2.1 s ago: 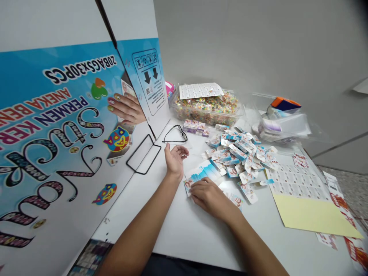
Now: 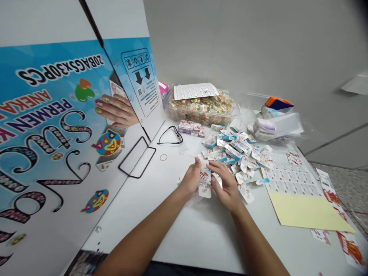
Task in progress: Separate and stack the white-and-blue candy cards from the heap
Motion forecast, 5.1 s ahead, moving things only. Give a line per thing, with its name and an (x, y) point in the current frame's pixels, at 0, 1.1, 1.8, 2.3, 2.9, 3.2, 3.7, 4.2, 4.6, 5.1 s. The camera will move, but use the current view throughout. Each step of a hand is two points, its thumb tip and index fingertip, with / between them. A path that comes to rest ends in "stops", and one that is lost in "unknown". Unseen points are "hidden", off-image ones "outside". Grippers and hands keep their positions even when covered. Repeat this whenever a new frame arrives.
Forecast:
small white-and-blue candy card box: (205, 179) (207, 181) (209, 174) (209, 174) (208, 168) hidden hidden hidden hidden hidden
small white-and-blue candy card box: hidden hidden hidden hidden hidden (200, 173) (193, 181) (211, 168) (200, 175) (206, 181)
left hand: (197, 156)/(211, 166) (209, 161)/(215, 174) (217, 181)/(216, 173) (216, 179)/(215, 173) (212, 173)/(212, 166) (201, 159)/(195, 151) (187, 149)/(186, 151) (202, 155)/(202, 172) (205, 163)/(210, 160) (219, 183)/(216, 175)
right hand: (212, 179)/(207, 167) (216, 172)/(215, 168) (216, 168)/(215, 170) (214, 172)/(211, 171) (218, 169)/(217, 160) (232, 161)/(241, 153) (190, 205)/(183, 198) (220, 177)/(217, 172) (210, 185)/(209, 172) (211, 185)/(210, 186)

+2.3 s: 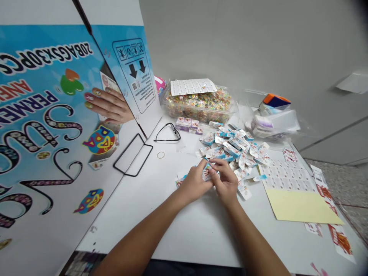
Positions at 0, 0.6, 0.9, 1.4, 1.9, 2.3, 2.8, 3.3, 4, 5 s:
small white-and-blue candy card box: hidden hidden (198, 171) (191, 178) (209, 165) (198, 172) (205, 178) (194, 173) (207, 170) (211, 171)
left hand: (215, 177)/(213, 170) (210, 170)/(210, 164) (199, 156)/(193, 148) (185, 146)/(184, 148) (201, 153)/(200, 169) (204, 160)/(208, 158) (217, 180)/(214, 172) (188, 152)/(197, 158) (213, 165)/(213, 165) (212, 166)/(213, 166)
right hand: (212, 170)/(209, 168) (216, 166)/(215, 157) (230, 159)/(239, 150) (188, 203)/(180, 196) (218, 175)/(216, 170) (209, 182)/(208, 170) (209, 182)/(209, 184) (199, 178)/(200, 163) (215, 168)/(223, 156) (218, 168)/(218, 163)

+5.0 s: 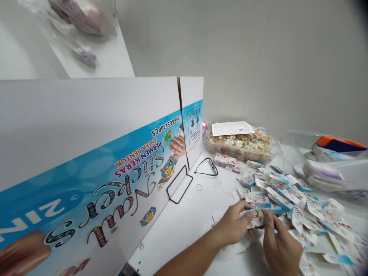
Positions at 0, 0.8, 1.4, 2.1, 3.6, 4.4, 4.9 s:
small white-and-blue candy card box: (255, 219) (252, 214) (257, 214) (253, 210) (254, 218) hidden hidden
small white-and-blue candy card box: hidden hidden hidden hidden hidden (229, 218) (243, 214)
left hand: (256, 212)/(256, 212) (254, 210)/(255, 210) (262, 226)/(255, 202) (258, 224)/(251, 199) (259, 224)/(254, 197) (219, 181)/(216, 179) (216, 178)/(217, 180)
right hand: (264, 217)/(263, 211) (263, 212)/(262, 208) (261, 210)/(263, 208) (257, 216)/(255, 205) (262, 213)/(259, 199) (224, 237)/(226, 217) (248, 214)/(251, 214)

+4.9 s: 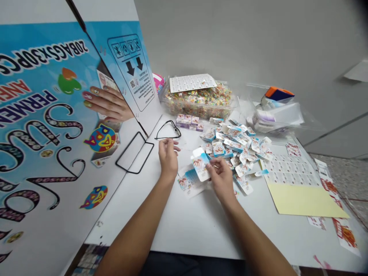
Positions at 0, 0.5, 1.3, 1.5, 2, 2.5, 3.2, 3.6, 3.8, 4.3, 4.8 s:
small white-and-blue candy card box: (202, 166) (201, 167) (208, 169) (202, 175) (205, 171) (198, 174) (212, 162) (210, 161) (207, 163) (213, 160) hidden
left hand: (174, 140)/(176, 142) (198, 149)/(211, 164) (217, 177)/(212, 177) (210, 166)/(211, 171) (211, 159)/(211, 170) (201, 158)/(204, 170) (214, 160)/(217, 165) (212, 158)/(215, 160) (210, 158)/(214, 163) (207, 155)/(210, 165) (168, 137)/(178, 144)
right hand: (206, 165)/(209, 164) (207, 171)/(211, 160) (207, 182)/(211, 176) (205, 178)/(208, 171) (211, 167)/(215, 166) (203, 171)/(202, 167) (222, 158)/(221, 154) (219, 163)/(217, 152) (217, 165)/(216, 152) (220, 161)/(226, 147) (188, 199)/(183, 181)

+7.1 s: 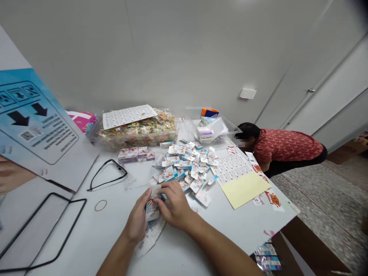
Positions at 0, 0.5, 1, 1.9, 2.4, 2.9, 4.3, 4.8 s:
small white-and-blue candy card box: hidden hidden hidden (153, 202) (143, 231) (140, 227) (148, 210) (149, 214)
left hand: (152, 191)/(155, 190) (152, 194)/(155, 198) (142, 187)/(164, 188) (127, 188)/(140, 183) (84, 196)/(107, 190) (87, 194)/(107, 191) (137, 191)/(158, 215) (154, 197)/(159, 209)
right hand: (156, 201)/(156, 197) (153, 205)/(152, 201) (155, 198)/(157, 199) (181, 176)/(183, 171) (138, 269)/(129, 237) (135, 242)/(137, 250) (139, 241)/(141, 198) (145, 241)/(150, 208)

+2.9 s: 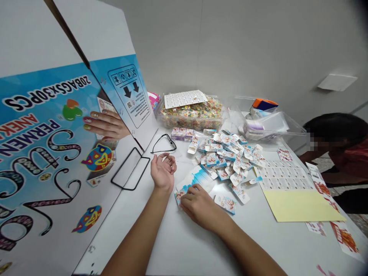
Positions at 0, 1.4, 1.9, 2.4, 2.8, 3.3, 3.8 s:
small white-and-blue candy card box: (185, 192) (195, 182) (196, 186) (192, 182) (194, 184) (197, 185) (192, 186)
left hand: (157, 153)/(167, 156) (189, 164)/(202, 190) (203, 174)/(203, 185) (193, 165)/(198, 168) (187, 159)/(201, 167) (190, 162)/(206, 170) (191, 161)/(206, 171)
right hand: (182, 202)/(182, 208) (187, 203)/(192, 171) (193, 206)/(198, 181) (196, 184)/(197, 171) (201, 179)/(201, 167) (205, 177)/(202, 176) (199, 185)/(194, 179)

